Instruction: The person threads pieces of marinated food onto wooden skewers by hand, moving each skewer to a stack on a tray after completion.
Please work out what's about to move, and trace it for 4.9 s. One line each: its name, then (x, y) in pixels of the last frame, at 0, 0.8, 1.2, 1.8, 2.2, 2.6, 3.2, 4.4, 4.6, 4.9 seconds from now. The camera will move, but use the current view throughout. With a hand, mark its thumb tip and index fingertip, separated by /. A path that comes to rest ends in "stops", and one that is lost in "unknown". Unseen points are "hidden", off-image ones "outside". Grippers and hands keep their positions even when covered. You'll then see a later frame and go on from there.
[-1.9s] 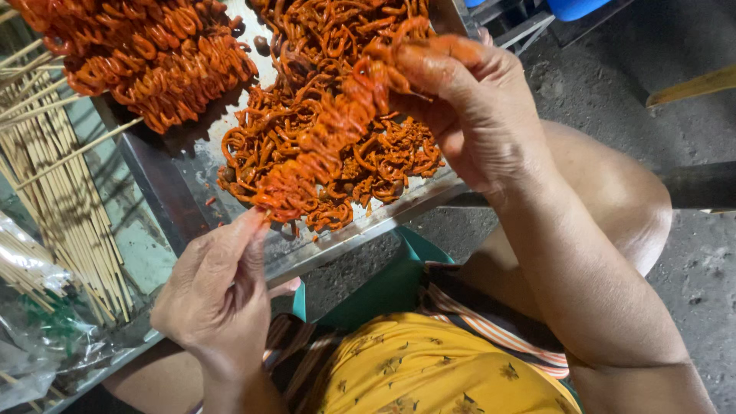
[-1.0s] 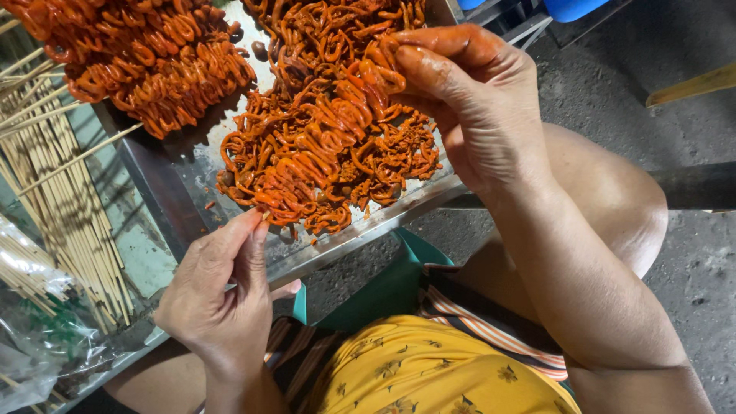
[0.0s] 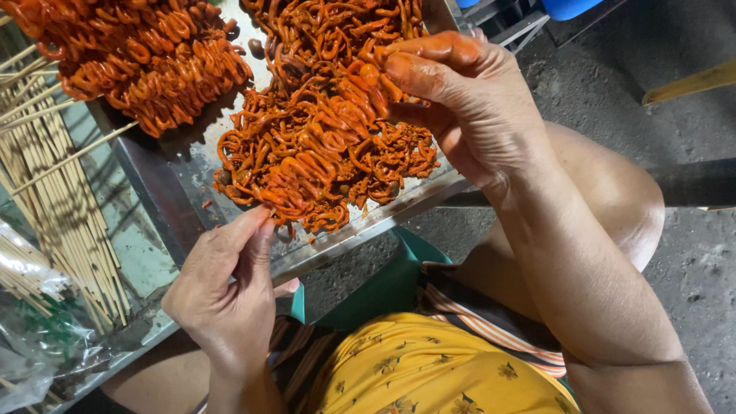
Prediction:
skewer full of orange marinated intestines: (328, 136) (334, 133) (349, 123) (364, 107) (264, 95) (149, 4) outside (111, 3) stops
left hand: (266, 219)/(256, 212) (279, 218)/(270, 208) (284, 213)/(275, 205) (294, 209)/(284, 196) (200, 186)/(195, 168) (69, 106)/(73, 76) outside (223, 316)/(216, 304) (137, 279)/(135, 269) (93, 243)/(85, 239)
right hand: (413, 71)/(411, 49) (380, 85)/(374, 43) (348, 136)/(346, 76) (317, 176)/(308, 123) (340, 180)/(329, 133) (328, 193)/(324, 147) (305, 196)/(304, 131) (295, 199)/(289, 171) (294, 200)/(293, 178) (299, 207)/(301, 185)

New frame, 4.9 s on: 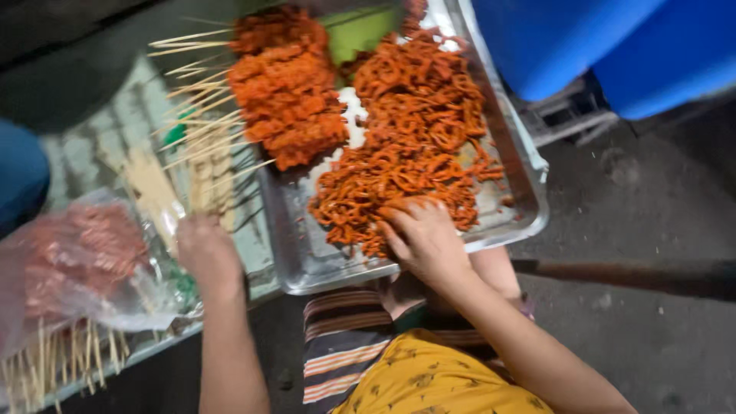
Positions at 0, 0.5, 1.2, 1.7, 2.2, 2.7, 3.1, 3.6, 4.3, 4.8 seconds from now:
thin wooden skewer: hidden hidden (242, 266) (395, 287) hidden hidden hidden hidden hidden hidden
orange marinated intestine strand: hidden hidden hidden hidden hidden hidden hidden hidden (409, 171) (440, 197)
left hand: (216, 219)/(212, 215) (218, 210)/(212, 215) (253, 312)/(252, 301) (362, 328)/(359, 325) (359, 291)/(364, 276) (358, 289)/(361, 284) (356, 287)/(358, 278) stops
right hand: (375, 224)/(380, 208) (390, 220)/(390, 201) (459, 237)/(455, 222) (455, 265)/(457, 238) (428, 190)/(426, 172) (368, 172)/(375, 161) (438, 222)/(431, 207) (412, 187)/(408, 169) (426, 157)/(423, 147) (450, 188)/(442, 174)

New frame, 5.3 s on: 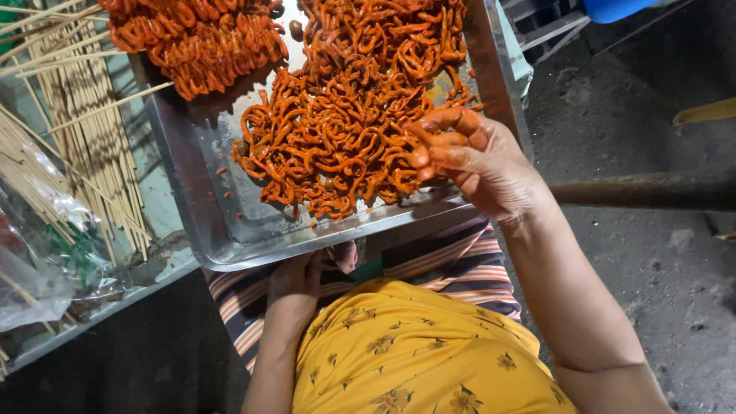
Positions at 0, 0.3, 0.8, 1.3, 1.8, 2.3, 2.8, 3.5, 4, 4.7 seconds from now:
thin wooden skewer: hidden hidden (367, 260) (343, 260) (359, 209) (363, 206) (357, 207) (354, 212) (346, 203) (352, 212)
orange marinated intestine strand: (419, 147) (410, 158) (419, 157) (406, 165) (409, 163) (405, 169) (398, 168) (389, 172) (384, 170) (396, 162)
left hand: (319, 256)/(318, 244) (318, 256)/(318, 243) (325, 298)/(326, 286) (302, 305)/(303, 289) (303, 288)/(309, 258) (302, 285)/(312, 254) (300, 289)/(306, 252) (304, 284)/(308, 253) (302, 268)/(296, 250) (300, 273)/(295, 257)
right hand: (437, 148)/(428, 121) (426, 154)/(417, 136) (432, 155)/(418, 140) (429, 173)/(411, 153) (425, 162)/(408, 141) (418, 154)/(405, 144) (418, 154)/(406, 146) (409, 161)/(398, 153) (397, 191)/(387, 165) (425, 141)/(412, 134)

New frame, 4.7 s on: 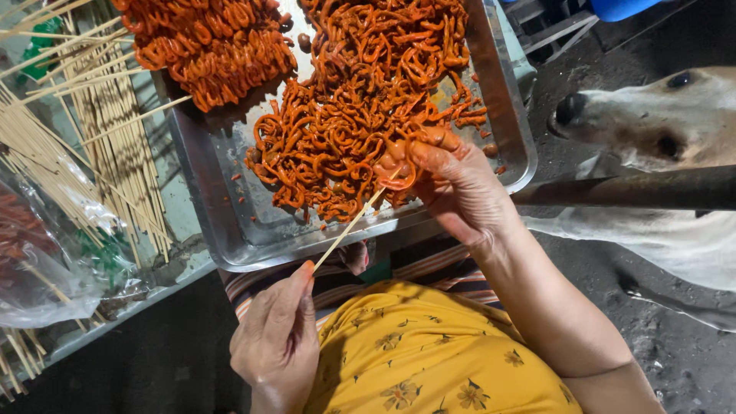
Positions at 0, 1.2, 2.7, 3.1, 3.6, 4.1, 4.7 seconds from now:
thin wooden skewer: (355, 221) (339, 215) (362, 213) (333, 205) (358, 215) stops
orange marinated intestine strand: (397, 170) (383, 173) (388, 184) (366, 181) (390, 180) stops
left hand: (307, 281)/(302, 266) (298, 283)/(292, 264) (314, 280)/(312, 258) (289, 277)/(281, 259) (311, 276)/(304, 259) (313, 278)/(308, 257) (296, 288)/(301, 258)
right hand: (424, 149)/(412, 142) (412, 162)/(396, 153) (396, 181)/(392, 168) (413, 181)/(408, 166) (429, 145)/(415, 140) (416, 151)/(408, 140) (412, 163)/(404, 151)

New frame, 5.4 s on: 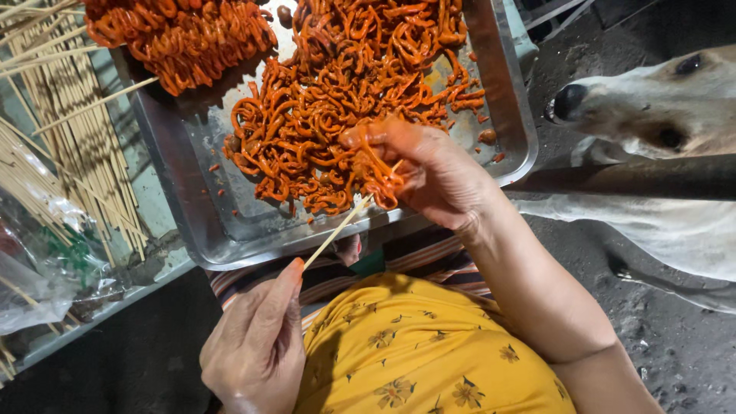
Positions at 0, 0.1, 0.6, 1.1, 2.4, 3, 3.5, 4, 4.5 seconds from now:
thin wooden skewer: (348, 219) (351, 220) (337, 207) (331, 209) (341, 200) (272, 188) (271, 193) (266, 193) (322, 200)
orange marinated intestine strand: (378, 178) (382, 182) (368, 168) (361, 169) (335, 178) (266, 207) (265, 209) (259, 214) (310, 214)
orange marinated intestine strand: hidden hidden hidden hidden hidden hidden (439, 54) (412, 89) (389, 150)
left hand: (296, 283)/(291, 263) (297, 283)/(290, 264) (286, 279)/(281, 259) (281, 280)/(276, 260) (312, 274)/(309, 251) (246, 276)/(242, 259) (242, 276)/(235, 260) (237, 280)/(230, 261) (278, 277)/(271, 265)
right hand: (390, 131)/(359, 133) (387, 139)/(372, 127) (405, 145)/(390, 130) (394, 156)/(388, 138) (357, 167)/(333, 167) (438, 125)/(435, 99) (431, 76)/(434, 59) (428, 82)/(424, 71) (401, 143)/(381, 128)

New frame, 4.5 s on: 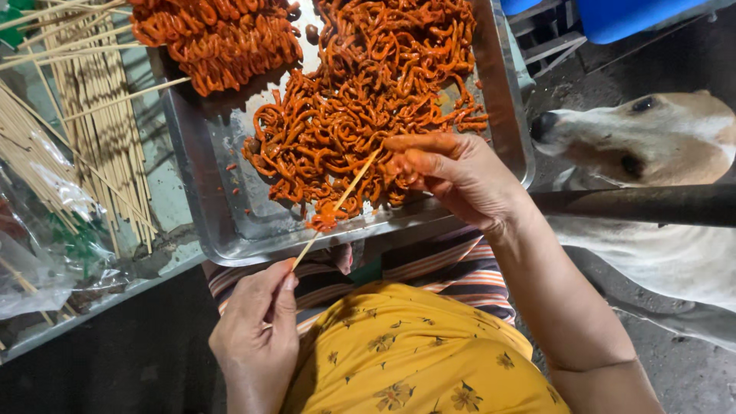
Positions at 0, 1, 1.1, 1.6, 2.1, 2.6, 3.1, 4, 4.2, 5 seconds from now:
thin wooden skewer: (337, 206) (320, 207) (327, 206) (341, 210) (357, 214) (356, 214) (352, 221) (356, 217) (351, 216) (345, 214)
orange marinated intestine strand: (324, 219) (310, 219) (315, 219) (330, 221) (347, 224) (344, 226) (343, 230) (344, 229) (343, 225) (336, 222)
orange marinated intestine strand: (403, 164) (419, 164) (420, 177) (405, 170) (406, 171) (402, 170) (402, 175) (393, 144) (390, 148) (383, 156)
left hand: (289, 278)/(284, 266) (277, 277)/(271, 264) (282, 279)/(276, 265) (295, 277)/(290, 267) (309, 278)/(303, 265) (304, 278)/(301, 263) (299, 289)/(297, 267) (307, 282)/(302, 267) (306, 279)/(301, 264) (296, 282)/(293, 262)
right hand: (416, 158)/(396, 144) (442, 154)/(447, 146) (431, 150)/(436, 147) (418, 156)/(400, 145) (421, 155)/(405, 143) (418, 156)/(404, 144) (408, 174)/(405, 156) (416, 145)/(407, 132) (418, 155)/(406, 143) (405, 167)/(403, 149)

